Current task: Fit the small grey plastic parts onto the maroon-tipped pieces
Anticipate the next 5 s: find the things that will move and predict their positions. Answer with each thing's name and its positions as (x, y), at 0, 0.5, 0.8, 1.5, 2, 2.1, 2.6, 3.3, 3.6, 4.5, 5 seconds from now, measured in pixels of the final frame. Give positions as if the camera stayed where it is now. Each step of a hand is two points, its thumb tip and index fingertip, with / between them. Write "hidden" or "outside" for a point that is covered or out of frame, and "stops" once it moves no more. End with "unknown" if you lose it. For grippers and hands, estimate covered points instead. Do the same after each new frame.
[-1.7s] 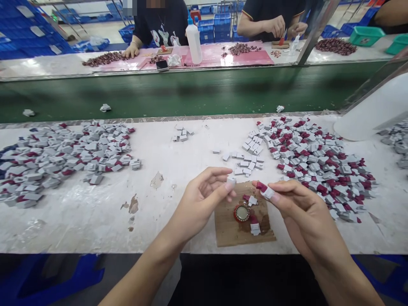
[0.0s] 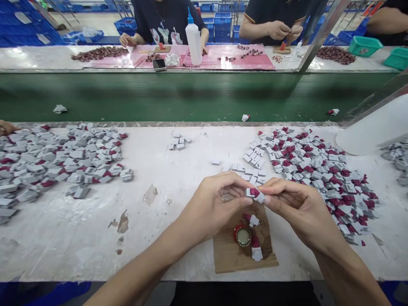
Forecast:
maroon-tipped grey piece: (258, 195) (206, 108) (201, 107) (69, 139) stops
small grey plastic part: (249, 193) (210, 118) (205, 115) hidden hidden hidden hidden hidden hidden hidden hidden
maroon-tipped grey piece: (245, 118) (245, 118) (226, 111) (260, 175) (272, 236) (265, 247) (257, 250) (276, 231) (274, 229) (224, 122) (224, 111)
small grey plastic part: hidden hidden hidden (189, 145) (203, 191) (203, 195) (198, 202) (251, 213) (259, 214) (222, 123) hidden
maroon-tipped grey piece: (333, 111) (333, 111) (333, 111) (333, 111) (333, 111) (333, 111) (333, 111) (333, 111) (333, 111) (333, 111) (244, 117)
left hand: (259, 200)/(260, 196) (212, 121)/(212, 119) (206, 119)/(204, 114) (195, 148)/(194, 148) (204, 193)/(206, 194) (202, 197)/(203, 197) (198, 204)/(203, 202) (259, 223)/(253, 211) (268, 221)/(262, 211) (222, 124)/(222, 124) (224, 116)/(222, 113)
right hand: (261, 197)/(260, 196) (230, 121)/(232, 116) (228, 123)/(230, 118) (260, 178)/(259, 173) (276, 235)/(272, 231) (271, 244)/(266, 243) (266, 248)/(263, 257) (283, 220)/(286, 215) (280, 219)/(282, 214) (234, 106)/(237, 101) (243, 114)/(243, 116)

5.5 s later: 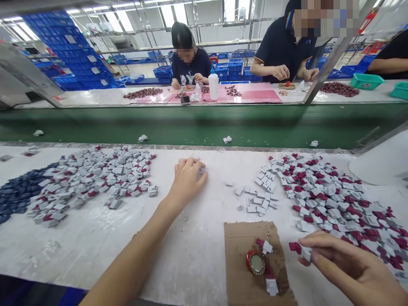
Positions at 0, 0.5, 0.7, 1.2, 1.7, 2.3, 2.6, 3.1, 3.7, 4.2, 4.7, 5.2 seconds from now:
maroon-tipped grey piece: (301, 250) (286, 274) (281, 274) (270, 272) (271, 268) (284, 244) (272, 239) (239, 181) (231, 138) (150, 141) stops
small grey plastic part: (202, 171) (212, 202) (212, 209) (216, 222) (218, 225) (265, 227) (263, 231) (236, 179) hidden hidden hidden hidden
maroon-tipped grey piece: (314, 144) (314, 144) (314, 144) (314, 144) (314, 144) (314, 144) (314, 144) (314, 144) (248, 139) (271, 202) (281, 276) (273, 281)
small grey plastic part: hidden hidden hidden hidden hidden hidden hidden hidden hidden hidden (192, 168) (198, 197)
left hand: (203, 173)/(206, 171) (210, 207)/(216, 200) (209, 217)/(219, 204) (215, 225)/(219, 222) (221, 230)/(222, 227) (273, 236)/(268, 225) (270, 238)/(270, 231) (242, 182)/(243, 180) (233, 141)/(233, 137) (272, 195)/(269, 195) (194, 171)/(192, 168) (194, 201)/(197, 198)
right hand: (305, 255)/(300, 249) (293, 276)/(287, 271) (289, 277)/(283, 272) (280, 274)/(271, 275) (280, 273)/(272, 273) (288, 235)/(286, 229) (277, 236)/(274, 232) (260, 169)/(256, 162) (246, 143)/(244, 138) (266, 200)/(265, 196) (289, 274)/(285, 272) (279, 275)/(273, 278)

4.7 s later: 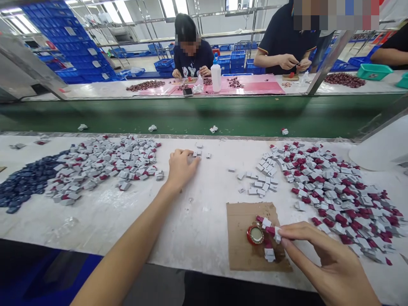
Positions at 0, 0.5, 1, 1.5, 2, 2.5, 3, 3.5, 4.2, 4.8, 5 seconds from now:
maroon-tipped grey piece: (274, 232) (266, 235) (265, 237) (273, 205) (266, 209) (218, 138) (224, 125) (209, 127) stops
small grey plastic part: (194, 155) (200, 180) (208, 199) (257, 201) (257, 207) (215, 140) hidden hidden hidden hidden hidden
maroon-tipped grey piece: (285, 132) (285, 132) (285, 132) (285, 132) (285, 132) (234, 130) (240, 130) (291, 208) (266, 238) (270, 232) (280, 212)
small grey plastic part: hidden hidden hidden hidden hidden hidden hidden (198, 150) (209, 165) (222, 189) (256, 201)
left hand: (196, 157)/(195, 155) (197, 183)/(199, 181) (209, 202)/(211, 199) (265, 206)/(264, 201) (264, 212)/(265, 208) (218, 141)/(219, 140) (225, 126)/(221, 128) (196, 153)/(201, 150) (208, 167)/(211, 166) (226, 193)/(224, 189) (262, 207)/(259, 200)
right hand: (283, 238)/(279, 237) (274, 240)/(268, 242) (273, 244)/(271, 244) (280, 205)/(278, 204) (268, 212)/(267, 210) (232, 130)/(235, 127) (234, 131)/(236, 129) (302, 218)/(297, 213) (275, 241)/(266, 242) (276, 234)/(273, 234) (287, 214)/(285, 210)

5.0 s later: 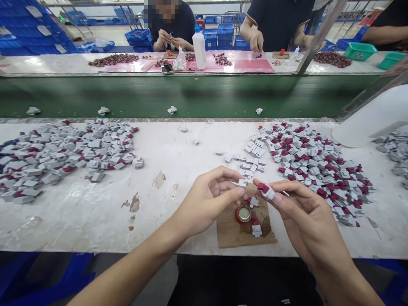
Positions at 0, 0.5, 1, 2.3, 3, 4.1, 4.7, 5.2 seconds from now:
maroon-tipped grey piece: (266, 190) (267, 186) (248, 177) (139, 101) stops
small grey plastic part: (242, 183) (252, 184) (240, 177) hidden hidden hidden hidden hidden
maroon-tipped grey piece: (259, 110) (259, 110) (259, 110) (285, 158) (264, 210) (278, 184) (267, 185) (232, 125)
small grey plastic part: (184, 129) (184, 129) (184, 129) (178, 127) hidden (260, 180) (257, 185) (228, 126)
left hand: (249, 188)/(245, 181) (260, 189)/(254, 181) (249, 182)/(248, 177) (183, 130)/(185, 125) (185, 159)/(186, 158) (268, 186)/(259, 181) (266, 191)/(260, 186) (231, 131)/(231, 131)
right hand: (273, 193)/(271, 190) (272, 190)/(269, 183) (251, 179)/(243, 175) (283, 169)/(281, 166) (263, 219)/(252, 220) (280, 186)/(274, 180) (264, 190)/(261, 185) (259, 119)/(256, 115)

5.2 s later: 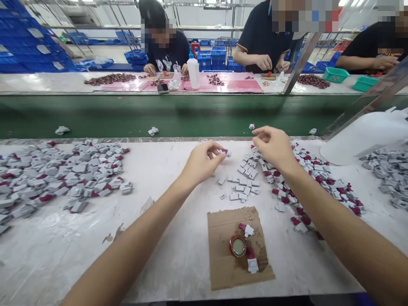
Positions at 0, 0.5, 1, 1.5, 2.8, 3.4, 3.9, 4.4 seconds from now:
maroon-tipped grey piece: (225, 152) (224, 128) (206, 130) stops
maroon-tipped grey piece: (252, 127) (240, 120) (260, 202) (276, 233) (249, 275) (259, 260) (260, 271) (258, 262)
small grey plastic part: (188, 163) (187, 163) (187, 163) (194, 196) (224, 222) (224, 216) (243, 228) (244, 222)
left hand: (225, 154)/(225, 154) (224, 131)/(221, 128) (190, 165)/(190, 160) (200, 198)/(198, 198) (229, 227)/(230, 220) (223, 209)/(227, 212) (253, 234)/(245, 226) (255, 232)/(247, 226)
right hand: (252, 141)/(249, 136) (234, 125)/(236, 122) (268, 214)/(264, 210) (276, 235)/(275, 230) (259, 259)/(252, 268) (262, 238)/(265, 233) (264, 234)/(264, 225) (266, 229)/(265, 220)

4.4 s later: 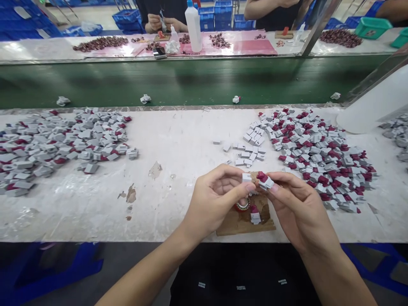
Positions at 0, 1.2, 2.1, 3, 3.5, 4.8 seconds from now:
maroon-tipped grey piece: (265, 180) (191, 118) (171, 70) stops
small grey plastic part: (247, 178) (194, 125) hidden hidden hidden hidden
maroon-tipped grey piece: (335, 96) (335, 96) (282, 63) (274, 170) (268, 189) (272, 179)
small grey plastic part: hidden hidden hidden (252, 166) (227, 166) (256, 176)
left hand: (258, 184)/(250, 181) (203, 125)/(199, 127) (198, 107)/(200, 102) (269, 169)/(262, 162) (239, 169)/(233, 163) (266, 183)/(261, 174)
right hand: (269, 183)/(268, 176) (213, 107)/(211, 101) (281, 94)/(286, 94) (266, 176)/(265, 169) (267, 192)/(264, 186) (278, 181)/(274, 177)

